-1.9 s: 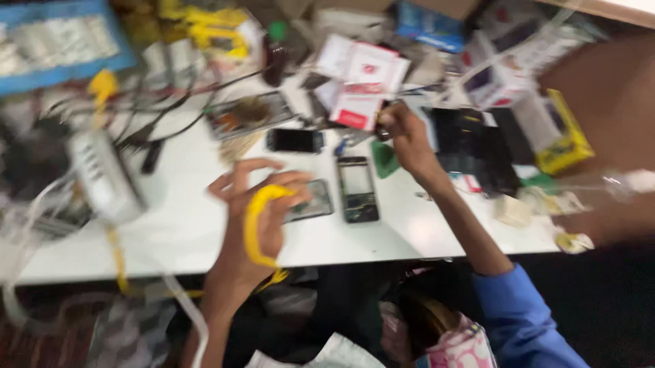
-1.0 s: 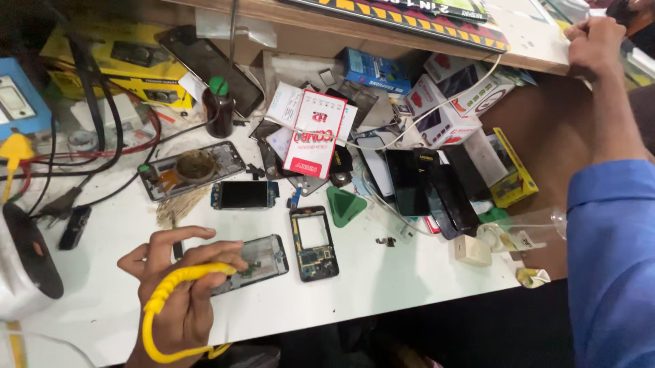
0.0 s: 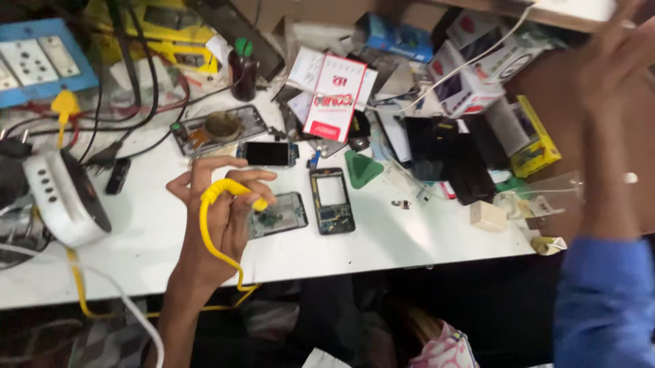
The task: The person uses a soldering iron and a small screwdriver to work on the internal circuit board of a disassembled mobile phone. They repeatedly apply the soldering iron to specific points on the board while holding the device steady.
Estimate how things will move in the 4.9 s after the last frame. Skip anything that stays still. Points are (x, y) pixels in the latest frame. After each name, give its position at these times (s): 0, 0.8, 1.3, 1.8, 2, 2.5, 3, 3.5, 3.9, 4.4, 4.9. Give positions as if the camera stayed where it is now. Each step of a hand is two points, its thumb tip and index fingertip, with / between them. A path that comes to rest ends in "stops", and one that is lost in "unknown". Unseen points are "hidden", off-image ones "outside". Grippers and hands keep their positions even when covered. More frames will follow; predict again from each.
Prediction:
yellow soldering iron: (242, 191) (237, 199) (232, 196) (230, 199) (228, 198) (230, 203) (226, 204) stops
red and white COMBO box with papers: (336, 98) (336, 98) (336, 98) (336, 98) (336, 98) (336, 98) (324, 60) (302, 76) (325, 53) stops
black and yellow anti-static screen protector: hidden hidden hidden hidden hidden hidden (326, 116) (322, 117) (318, 108) (311, 96) (303, 82)
black phone screen with blue edge: (425, 146) (425, 146) (416, 138) (427, 112) (432, 112) (384, 131) stops
white-faced phone panel: (395, 136) (395, 136) (395, 136) (411, 105) (415, 105) hidden hidden hidden hidden (386, 114) (386, 114)
green triangular pry tool: (361, 169) (359, 163) (343, 156) stops
left hand: (254, 188)/(264, 196) (244, 190)/(259, 191) (242, 188)/(259, 193) (238, 193)/(253, 195) (236, 190)/(254, 188) (238, 198)/(255, 193) (231, 198)/(251, 198) (234, 199)/(253, 203) (231, 199)/(248, 201) stops

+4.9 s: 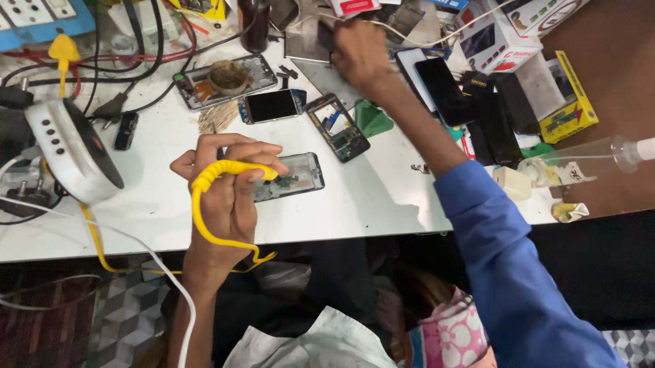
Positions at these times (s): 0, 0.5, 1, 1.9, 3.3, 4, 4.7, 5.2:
yellow soldering iron: (254, 169) (254, 166) (253, 168) (256, 171) (380, 230) (394, 157) (356, 115) (297, 94)
black and yellow anti-static screen protector: (330, 36) (340, 61) (342, 68) stops
black phone screen with blue edge: (443, 90) (443, 90) (436, 75) (453, 60) (454, 89) stops
white-faced phone panel: (414, 78) (414, 78) (412, 61) (436, 50) (423, 83) stops
left hand: (259, 164)/(277, 167) (261, 165)/(277, 173) (260, 165)/(278, 170) (266, 168)/(281, 168) (412, 246)/(423, 238) (282, 214)/(263, 154) (274, 208)/(241, 150) (233, 182)/(216, 180)
right hand: (340, 53)/(344, 46) (345, 73)/(353, 61) (400, 123)/(406, 86) (443, 91)/(433, 80) (365, 238)/(384, 211) (395, 163)/(397, 149) (349, 120)/(355, 105) (289, 99)/(291, 87)

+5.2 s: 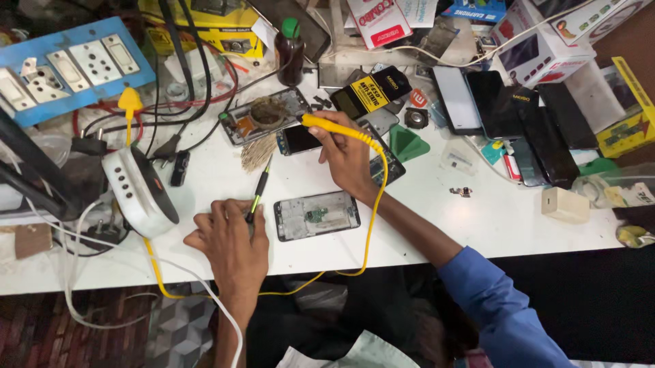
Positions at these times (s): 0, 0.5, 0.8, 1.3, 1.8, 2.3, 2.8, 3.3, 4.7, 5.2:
yellow soldering iron: (321, 124) (315, 129) (350, 117) (431, 194) (436, 203) (445, 204) (442, 210) (443, 210) (423, 230) (423, 233)
small black and green screwdriver: (260, 187) (257, 187) (249, 209) (277, 217) (295, 207) (288, 216) (290, 204) (291, 202) (303, 202) (309, 205)
small green circuit board: (315, 215) (315, 215) (315, 215) (315, 215) (320, 215) (323, 216) (324, 210) (325, 215) (328, 215) (336, 214)
left hand: (262, 211)/(247, 209) (249, 210)/(238, 207) (241, 210)/(235, 207) (272, 211)/(271, 210) (287, 201)/(287, 200) (275, 216)/(279, 208) (281, 202)/(283, 196) (283, 198)/(286, 195) (304, 200)/(300, 171) (304, 201)/(304, 173)
right hand: (313, 129)/(315, 117) (308, 137)/(307, 121) (345, 125)/(344, 106) (435, 201)/(430, 181) (448, 213)/(434, 191) (468, 210)/(443, 197) (466, 213)/(441, 205) (469, 211)/(445, 205) (441, 218)/(421, 224) (436, 220)/(418, 226)

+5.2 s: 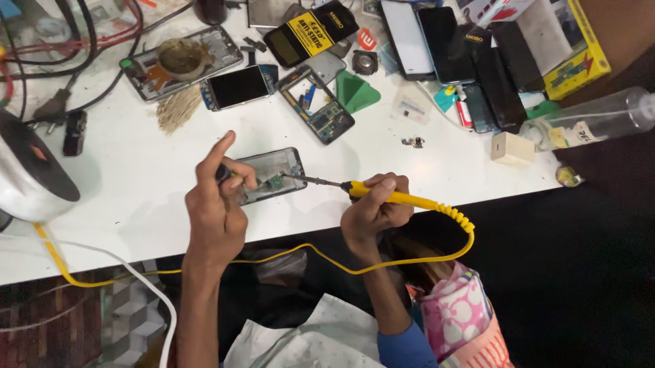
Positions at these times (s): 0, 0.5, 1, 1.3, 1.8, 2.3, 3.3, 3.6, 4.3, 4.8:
yellow soldering iron: (377, 193) (386, 188) (382, 187) (376, 186) (370, 187) (368, 190) (313, 131) (301, 144) (302, 138) (359, 130)
small black and green screwdriver: (229, 176) (207, 175) (222, 169) (236, 162) (239, 167) (236, 167) (233, 166) (233, 165) (230, 165) (216, 164)
small green circuit board: (273, 182) (266, 189) (268, 180) (270, 178) (264, 180) (261, 181) (256, 180) stops
left hand: (233, 170)/(229, 134) (212, 174)/(204, 135) (229, 164)/(221, 128) (240, 162)/(237, 126) (242, 167)/(237, 124) (240, 168)/(232, 122) (237, 189)/(230, 121) (239, 181)/(229, 123) (236, 178)/(226, 124) (221, 166)/(220, 132)
right hand: (389, 179)/(371, 186) (409, 178)/(387, 182) (404, 174)/(382, 179) (396, 171)/(375, 180) (388, 172)/(368, 181) (387, 175)/(369, 183) (297, 110)/(306, 136) (284, 132)/(292, 151) (280, 127)/(294, 146) (354, 119)/(354, 116)

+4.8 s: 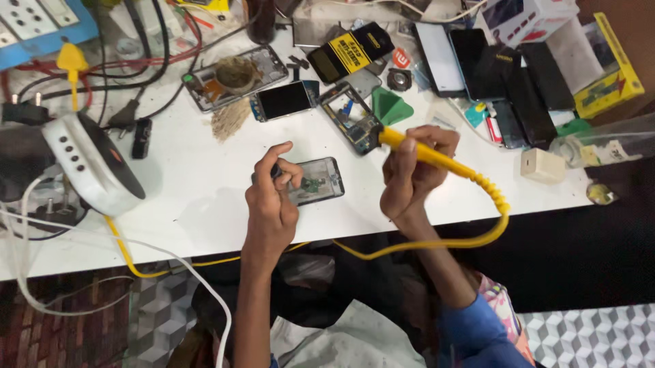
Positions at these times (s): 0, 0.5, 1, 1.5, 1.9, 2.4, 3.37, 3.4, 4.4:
yellow soldering iron: (409, 146) (313, 81) (305, 98) (308, 100) (426, 133) (434, 189) (422, 190) (422, 188) (418, 192)
small green circuit board: (311, 185) (316, 189) (322, 189) (323, 191) (323, 192) (321, 188) (319, 179) stops
left hand: (282, 173)/(285, 143) (281, 182)/(279, 136) (290, 174)/(282, 142) (291, 177)/(279, 143) (288, 177)/(274, 137) stops
right hand: (406, 136)/(405, 134) (317, 86)/(313, 75) (305, 103)/(298, 92) (312, 109)/(302, 95) (447, 135)/(432, 124) (460, 178)/(435, 188) (447, 175)/(421, 187) (447, 175)/(421, 186) (443, 177)/(419, 192)

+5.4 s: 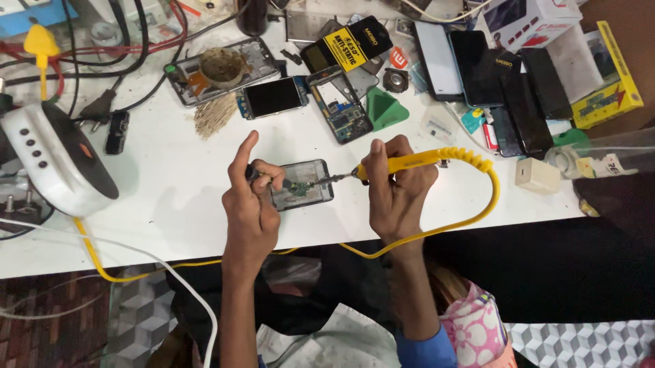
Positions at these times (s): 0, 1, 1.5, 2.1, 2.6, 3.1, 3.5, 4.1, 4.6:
yellow soldering iron: (385, 167) (396, 173) (367, 119) (287, 96) (289, 118) (305, 85) (321, 96) (391, 151) (372, 163)
small black and green screwdriver: (257, 175) (254, 173) (255, 171) (263, 181) (257, 169) (253, 160) (236, 158) (237, 169) (237, 175)
small green circuit board: (299, 189) (297, 190) (301, 192) (308, 197) (300, 190) (294, 185) (324, 195) stops
left hand: (259, 186)/(252, 134) (260, 177)/(253, 135) (263, 175)/(251, 135) (266, 181)/(258, 142) (261, 152)/(254, 127) (240, 155)/(233, 127) (246, 160)/(238, 131) (247, 145)/(238, 121) (238, 169)/(231, 138)
right hand: (370, 159)/(375, 154) (399, 160)/(392, 166) (367, 126)/(366, 117) (288, 104)/(276, 90) (285, 120)/(274, 107) (296, 88)/(286, 74) (315, 99)/(308, 80) (383, 150)/(392, 137) (358, 163)/(368, 153)

